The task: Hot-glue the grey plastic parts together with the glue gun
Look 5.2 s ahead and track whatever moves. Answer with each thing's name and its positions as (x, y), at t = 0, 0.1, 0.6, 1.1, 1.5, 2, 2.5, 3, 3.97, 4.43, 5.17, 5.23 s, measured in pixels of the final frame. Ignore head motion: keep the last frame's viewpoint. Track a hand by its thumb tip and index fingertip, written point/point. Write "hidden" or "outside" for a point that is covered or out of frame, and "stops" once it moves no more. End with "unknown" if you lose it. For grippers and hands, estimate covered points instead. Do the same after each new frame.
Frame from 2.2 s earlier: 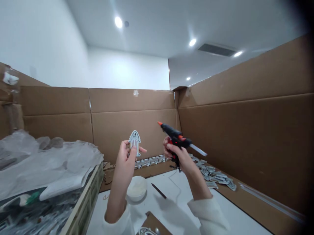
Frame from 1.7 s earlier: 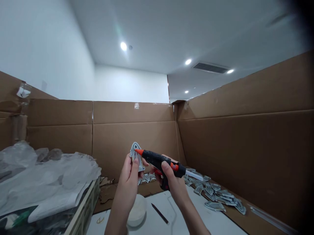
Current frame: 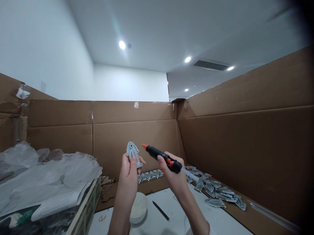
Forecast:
black hot glue gun with orange nozzle: (164, 159) (171, 155) (167, 159) (161, 161) (161, 161) (161, 161) (175, 148) (166, 155) (177, 180) (181, 188) (158, 218) (157, 214)
grey arched plastic part: (133, 155) (128, 154) (132, 159) (136, 161) (137, 161) (137, 161) (140, 162) (152, 169) hidden hidden hidden hidden
left hand: (137, 153)/(137, 157) (132, 153)/(128, 157) (134, 153)/(131, 154) (138, 154)/(137, 155) (139, 155)/(138, 155) (139, 155)/(138, 155) (140, 156)/(141, 156) (153, 167)/(155, 169) (138, 193)/(139, 194) unknown
right hand: (157, 155)/(166, 168) (164, 151)/(170, 163) (163, 153)/(160, 165) (158, 155)/(159, 169) (157, 156)/(159, 170) (158, 157)/(160, 168) (163, 150)/(165, 154) (157, 163)/(160, 166) unknown

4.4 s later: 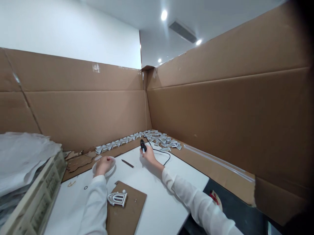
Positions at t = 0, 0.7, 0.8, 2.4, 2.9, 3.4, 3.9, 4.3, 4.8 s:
black hot glue gun with orange nozzle: (143, 146) (121, 170) (120, 168) (108, 183) (123, 169) (121, 166) stops
right hand: (140, 147)/(141, 146) (117, 173)/(120, 173) (114, 177)/(118, 176) (111, 185)/(110, 182) (123, 172)/(124, 171) (118, 173)/(119, 171) (116, 172)/(118, 172) stops

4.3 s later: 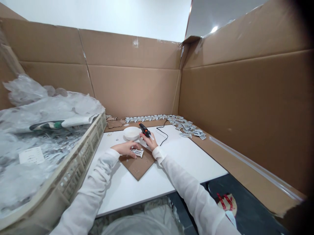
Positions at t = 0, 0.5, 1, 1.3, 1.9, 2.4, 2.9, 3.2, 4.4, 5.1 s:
black hot glue gun with orange nozzle: (145, 131) (144, 131) (140, 136) (140, 134) (141, 134) (144, 131) (145, 130) (143, 131) stops
grey arched plastic part: (138, 153) (138, 149) (134, 141) (132, 140) (134, 138) (134, 135) (131, 132) stops
left hand: (135, 158)/(139, 150) (137, 152)/(139, 149) (137, 140)/(135, 143) (135, 135)/(132, 141) (137, 134)/(134, 140) (135, 135)/(135, 136) (133, 130)/(133, 129) (134, 133)/(133, 131) stops
right hand: (140, 132)/(141, 136) (139, 133)/(141, 135) (137, 142)/(135, 138) (137, 139)/(135, 139) (137, 139)/(137, 138) (139, 133)/(142, 134) (140, 130)/(141, 133) (144, 127)/(141, 138) (144, 128)/(144, 141) (143, 129)/(144, 140)

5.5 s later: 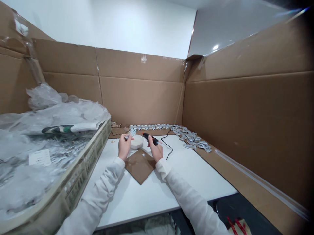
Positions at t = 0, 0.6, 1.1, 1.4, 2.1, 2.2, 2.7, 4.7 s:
grey arched plastic part: (130, 134) (135, 139) (136, 140) (136, 140) (136, 141) (136, 141) (136, 141) hidden
left hand: (131, 135)/(130, 137) (137, 136)/(135, 138) (138, 136)/(136, 138) (139, 136)/(136, 138) (138, 136)/(136, 138) (138, 136)/(136, 138) (138, 136)/(136, 138) (140, 148)/(144, 148)

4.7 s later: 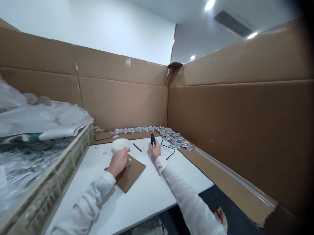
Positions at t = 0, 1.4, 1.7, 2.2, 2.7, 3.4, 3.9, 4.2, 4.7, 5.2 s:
black hot glue gun with orange nozzle: hidden (143, 147) (144, 147) (150, 149) (153, 150) stops
left hand: (126, 153)/(130, 153) (130, 158)/(130, 160) (130, 159)/(129, 160) (129, 158)/(129, 160) (129, 160)/(129, 160) (126, 155)/(128, 156) (127, 156)/(130, 157) stops

